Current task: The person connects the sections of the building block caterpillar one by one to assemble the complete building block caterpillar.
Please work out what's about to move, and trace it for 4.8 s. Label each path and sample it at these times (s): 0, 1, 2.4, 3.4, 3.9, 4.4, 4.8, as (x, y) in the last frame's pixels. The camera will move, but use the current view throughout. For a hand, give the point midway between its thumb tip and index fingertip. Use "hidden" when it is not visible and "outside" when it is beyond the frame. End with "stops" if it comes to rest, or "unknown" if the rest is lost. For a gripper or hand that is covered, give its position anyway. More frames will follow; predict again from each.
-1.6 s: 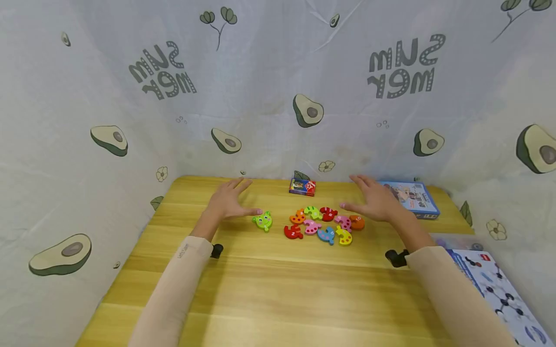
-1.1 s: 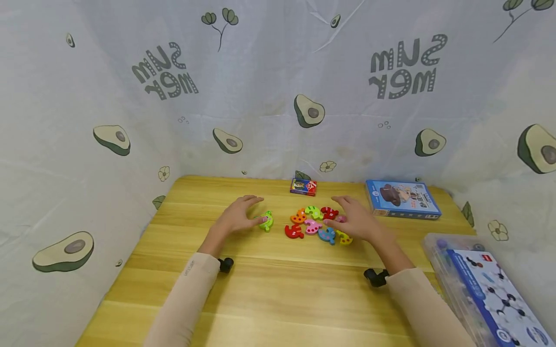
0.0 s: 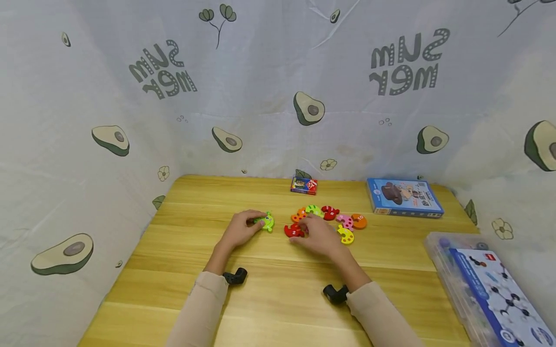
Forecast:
red caterpillar body block: (294, 231) (277, 231) (274, 232) (271, 228) stops
orange dotted caterpillar body block: (298, 216) (298, 216) (299, 216) (296, 221) (286, 230) (279, 231) (279, 232)
right hand: (304, 234) (285, 233) (308, 218) (306, 223) (297, 233) (290, 234) (289, 235)

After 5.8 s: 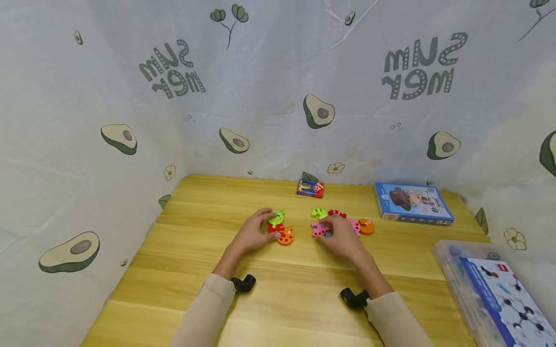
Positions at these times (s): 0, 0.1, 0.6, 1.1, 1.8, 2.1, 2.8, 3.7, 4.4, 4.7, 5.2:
pink caterpillar body block: (319, 230) (319, 231) (316, 232) (314, 228) (301, 228) (295, 228) stops
green caterpillar body block: (319, 213) (319, 213) (319, 213) (319, 213) (319, 213) (319, 213) (319, 213) (320, 217) (317, 220) (315, 221) (310, 221)
right hand: (328, 231) (328, 232) (326, 236) (322, 232) (308, 231) (302, 231) (301, 233) (331, 220) (327, 224) (325, 225) (321, 224)

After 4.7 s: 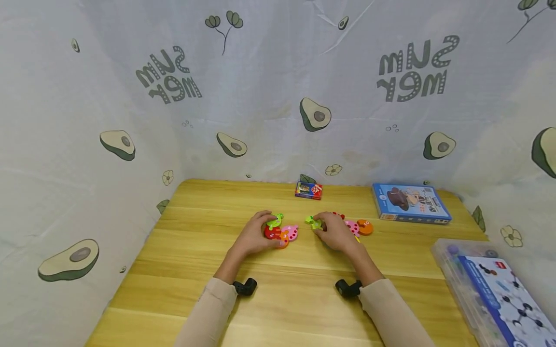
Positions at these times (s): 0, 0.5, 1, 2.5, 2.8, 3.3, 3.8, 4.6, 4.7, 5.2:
green caterpillar body block: (314, 223) (309, 223) (300, 224) (298, 226) (298, 226) (298, 226) (297, 225) (294, 223) stops
blue caterpillar body block: (333, 239) (333, 239) (333, 239) (333, 239) (333, 240) (333, 239) (332, 235) (311, 231) (308, 230) (304, 231)
right hand: (324, 226) (320, 226) (311, 227) (334, 230) (339, 235) (342, 241) (342, 236) (319, 232) (316, 232) (311, 232)

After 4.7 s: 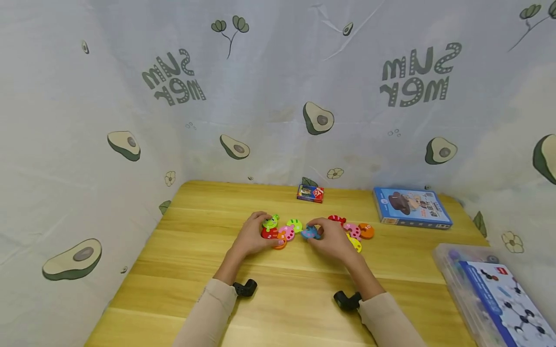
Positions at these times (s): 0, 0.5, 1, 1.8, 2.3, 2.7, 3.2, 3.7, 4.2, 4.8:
yellow caterpillar body block: (355, 244) (355, 244) (355, 244) (352, 240) (350, 248) (344, 248) (338, 240) (323, 237) (310, 237) (309, 238)
right hand: (318, 235) (313, 235) (312, 236) (353, 239) (360, 251) (354, 251) (347, 243) (333, 239) (321, 239) (319, 240)

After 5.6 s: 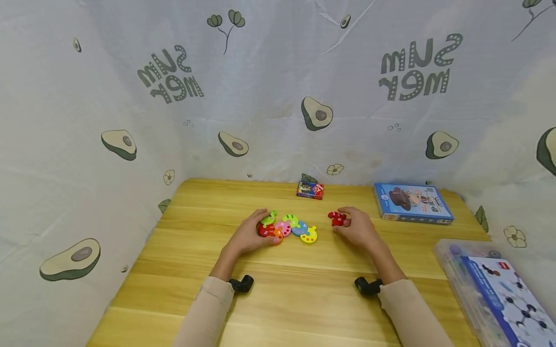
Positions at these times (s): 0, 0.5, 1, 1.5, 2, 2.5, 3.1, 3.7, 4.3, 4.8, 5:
dark red dotted caterpillar body block: (337, 219) (337, 218) (336, 218) (326, 222) (318, 226) stops
pink dotted caterpillar body block: (353, 226) (353, 226) (353, 226) (353, 226) (353, 226) (353, 226) (352, 226) (353, 229) (352, 227) (342, 222) (335, 221)
right hand: (347, 219) (346, 220) (347, 221) (336, 225) (329, 228) (327, 231) (353, 227) (363, 232) (361, 230) (351, 224) (344, 223)

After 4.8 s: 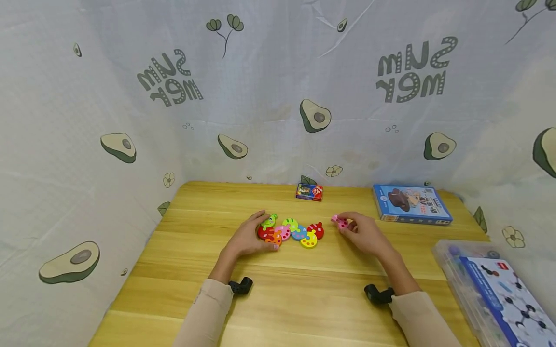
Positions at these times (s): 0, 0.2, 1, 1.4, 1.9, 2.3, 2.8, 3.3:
pink dotted caterpillar body block: (341, 223) (334, 223) (324, 224) stops
right hand: (350, 225) (343, 224) (333, 224) (333, 225) (361, 225) (373, 228) (377, 230) (378, 234)

